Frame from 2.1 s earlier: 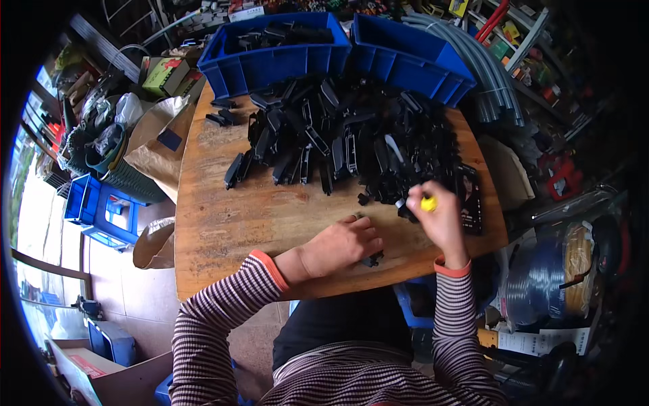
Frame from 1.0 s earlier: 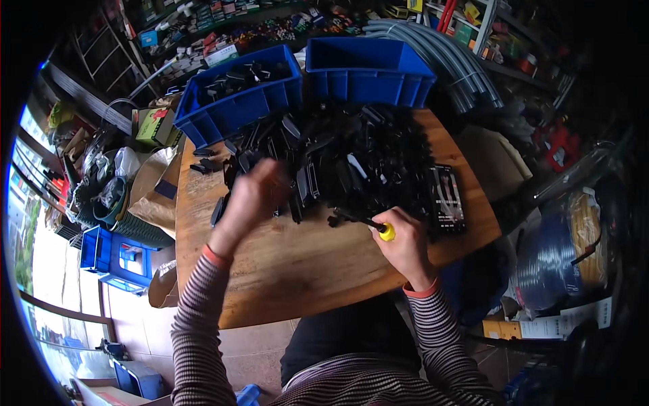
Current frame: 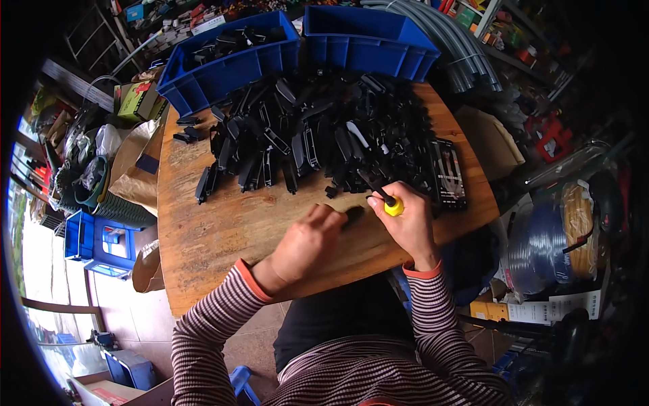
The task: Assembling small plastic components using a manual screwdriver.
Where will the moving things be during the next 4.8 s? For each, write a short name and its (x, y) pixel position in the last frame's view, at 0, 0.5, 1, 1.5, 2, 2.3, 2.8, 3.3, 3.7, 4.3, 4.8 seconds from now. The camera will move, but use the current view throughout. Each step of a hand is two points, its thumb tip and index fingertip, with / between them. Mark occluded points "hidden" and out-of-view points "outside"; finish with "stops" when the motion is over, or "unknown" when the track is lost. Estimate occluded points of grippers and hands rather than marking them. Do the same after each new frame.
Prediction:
yellow-handled screwdriver: (391, 204) (385, 206) (377, 208) (373, 209) (359, 237) (390, 187) (396, 194) (376, 210) stops
black plastic housing: (348, 217) (326, 205) (337, 217) (349, 227) (348, 229) (348, 233) (349, 247) hidden hidden hidden hidden
black plastic housing: (289, 177) (289, 177) (289, 177) (289, 177) (289, 177) (289, 177) (289, 177) (296, 186) (295, 191) (294, 201) (347, 232)
left hand: (333, 232)/(343, 221) (315, 243)/(332, 231) (326, 253)/(344, 244) (337, 267)/(353, 254) (341, 272)/(349, 261) (342, 275)/(353, 262) (337, 248)/(350, 235) (290, 197)/(295, 185) (286, 203)/(285, 187) (286, 218)/(290, 193) (332, 260)/(353, 242)
right hand: (373, 199)/(382, 195) (366, 204)/(374, 197) (359, 206)/(367, 200) (355, 208)/(360, 201) (355, 227)/(355, 221) (349, 198)/(361, 193) (378, 192)/(385, 189) (367, 220)/(371, 211) (360, 217)/(366, 206) (365, 216)/(373, 209) (358, 213)/(367, 207)

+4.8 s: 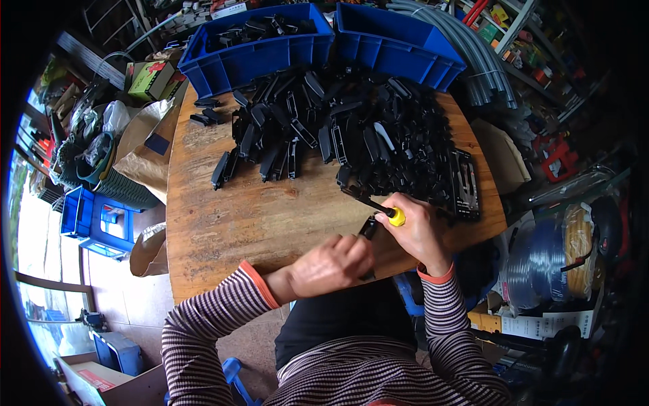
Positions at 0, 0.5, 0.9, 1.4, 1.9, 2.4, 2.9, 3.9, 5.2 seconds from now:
yellow-handled screwdriver: (394, 215) (393, 223) (383, 236) (420, 186) (417, 213) (407, 228) (398, 223) (395, 171) (416, 214)
black plastic housing: (293, 159) (293, 159) (293, 159) (293, 159) (288, 163) (327, 195) (350, 222) (350, 223) (320, 216)
left hand: (347, 259)/(371, 242) (355, 265)/(376, 244) (361, 271)/(373, 255) (364, 270)/(385, 248) (301, 176)/(305, 157) (316, 189)/(324, 178) (352, 262)/(358, 253) (352, 267)/(361, 254) (301, 211)/(310, 196)
right hand: (377, 214)/(387, 209) (382, 222)/(385, 215) (384, 229)/(379, 221) (386, 181)/(392, 180) (408, 214)/(411, 203) (396, 230)/(399, 223) (384, 221)/(384, 212) (358, 174)/(362, 169) (405, 218)/(414, 207)

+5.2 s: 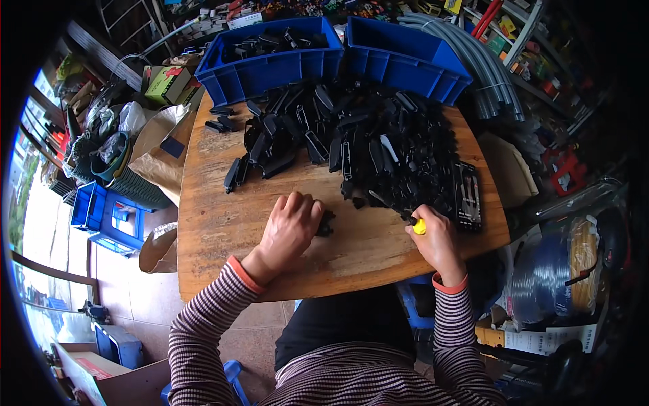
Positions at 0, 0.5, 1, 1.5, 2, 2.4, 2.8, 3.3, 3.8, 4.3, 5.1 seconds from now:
yellow-handled screwdriver: (418, 225) (415, 227) (406, 227) (369, 236) (377, 198) (432, 238) (419, 249) (419, 240) (419, 236) (402, 236) (367, 232)
black plastic housing: (324, 223) (316, 238) (353, 254) (348, 258) (351, 261) (359, 262) (252, 71) hidden hidden hidden hidden
black plastic housing: (280, 163) (280, 163) (280, 163) (280, 163) (280, 163) (280, 163) (280, 163) (280, 163) (283, 181) (345, 227) (343, 226)
left hand: (307, 218)/(316, 204) (296, 235)/(308, 219) (351, 262)/(363, 257) (348, 269)/(358, 260) (346, 273)/(355, 261) (350, 256)/(360, 244) (266, 76)/(263, 66) (279, 147)/(278, 142) (277, 188)/(286, 176) (350, 264)/(364, 243) (348, 275)/(359, 252)
right hand: (407, 228)/(416, 218) (407, 229)/(415, 221) (389, 224)/(396, 216) (368, 230)/(363, 224) (357, 192)/(364, 190) (422, 236)/(428, 231) (412, 251)/(417, 244) (410, 241)/(416, 234) (411, 239)/(419, 231) (386, 235)/(395, 229) (361, 230)/(358, 219)

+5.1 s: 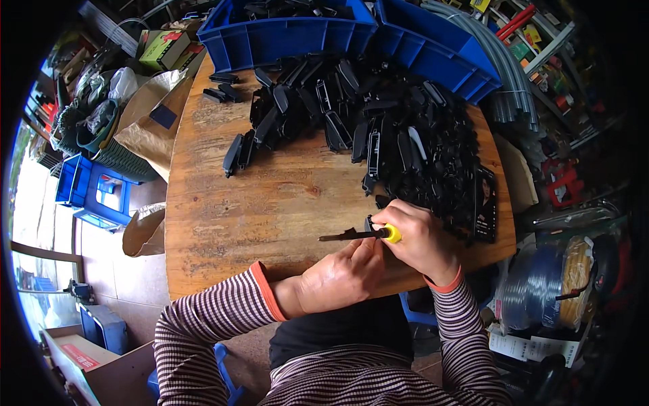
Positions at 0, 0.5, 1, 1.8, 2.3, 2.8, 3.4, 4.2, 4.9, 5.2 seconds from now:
yellow-handled screwdriver: (388, 233) (440, 193) (388, 202) (397, 207) (410, 217) (389, 218) (428, 181) (408, 220) (416, 226) (416, 228)
black plastic housing: (232, 154) (232, 154) (232, 154) (247, 143) (361, 216) (373, 224) (372, 221) (276, 181) (305, 187) (323, 226)
black plastic housing: (245, 149) (245, 149) (245, 149) (245, 149) (245, 149) (245, 149) (245, 149) (299, 179) (334, 203) (338, 201)
left hand: (362, 278)/(377, 255) (362, 274)/(376, 254) (331, 208)/(343, 190) (255, 147)/(248, 131) (359, 262)/(375, 241) (356, 267)/(377, 247) (354, 259)/(380, 241) (284, 190)/(284, 172) (316, 195)/(314, 176) (318, 213)/(338, 205)
right hand: (381, 230)/(380, 219) (366, 195)/(373, 189) (382, 200)/(387, 193) (392, 209)/(397, 202) (394, 213)/(400, 206) (384, 213)/(382, 205) (393, 169)/(397, 170) (400, 222)/(407, 214) (403, 224)/(410, 218) (401, 227)/(410, 220)

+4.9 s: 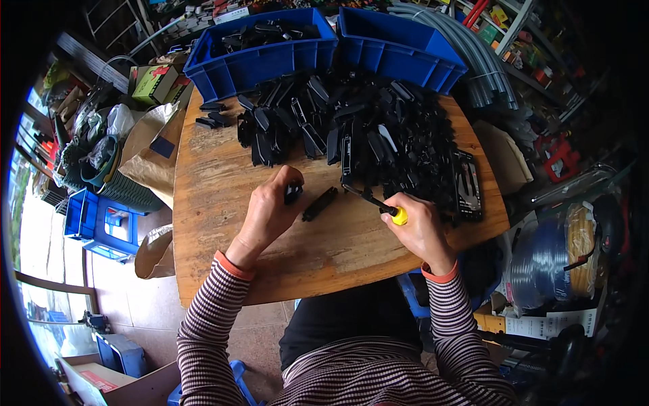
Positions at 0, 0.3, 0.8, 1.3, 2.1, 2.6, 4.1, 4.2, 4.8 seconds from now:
yellow-handled screwdriver: (398, 214) (398, 216) (385, 212) (388, 201) (397, 207) (389, 206) (397, 211) (393, 209) (422, 177)
black plastic housing: (292, 193) (311, 224) hidden hidden hidden hidden hidden hidden hidden
black plastic housing: (319, 204) (323, 201) (365, 222) (364, 222) (294, 158) hidden hidden hidden hidden
left hand: (302, 199)/(299, 182) (306, 214)/(321, 204) (353, 251)/(367, 234) (352, 256)/(364, 237) (294, 165)/(307, 143) (284, 128)/(302, 116) (346, 241)/(367, 233) (350, 243)/(371, 234) (348, 256)/(369, 240)
right hand: (385, 214)/(390, 207) (383, 217)/(390, 209) (374, 211)/(378, 202) (370, 207)/(372, 197) (388, 210)/(391, 193) (388, 207)/(388, 197) (384, 209)/(388, 200) (381, 209)/(385, 200) (386, 180)/(393, 174)

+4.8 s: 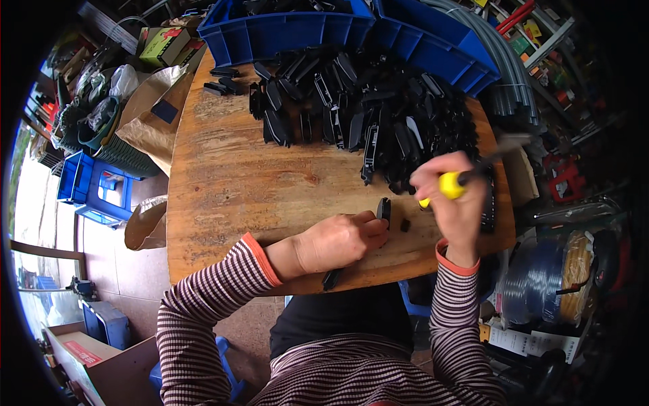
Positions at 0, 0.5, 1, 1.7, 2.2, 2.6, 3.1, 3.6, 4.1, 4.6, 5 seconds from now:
yellow-handled screwdriver: (454, 184) (430, 220) (413, 231) (424, 220) (407, 225) (429, 209) (425, 188) (408, 204) (449, 233) (449, 236) (444, 226)
black plastic housing: (356, 131) (356, 131) (356, 131) (356, 131) (356, 131) (356, 131) (356, 131) (356, 131) (356, 131) (360, 129) (369, 215)
black plastic housing: (332, 276) (332, 276) (339, 258) (388, 227) (388, 223) (387, 224) (386, 249) (323, 144) (367, 171) (356, 205) (347, 231)
left hand: (357, 251)/(382, 237) (365, 214)/(391, 207) (318, 278)/(346, 264) (368, 264)/(391, 238) (378, 260)/(393, 242) (373, 271)/(391, 248) (373, 244)/(392, 225) (322, 144)/(328, 123) (349, 183)/(364, 160) (365, 137)/(368, 121) (344, 233)/(345, 211)
right hand: (416, 180)/(425, 175) (417, 214)/(420, 208) (415, 231)/(406, 222) (416, 227)/(417, 217) (398, 216)/(400, 210) (404, 210)/(411, 205) (413, 180)/(420, 176) (400, 204)/(401, 195) (428, 232)/(432, 222) (427, 232)/(432, 224) (422, 219)/(428, 211)

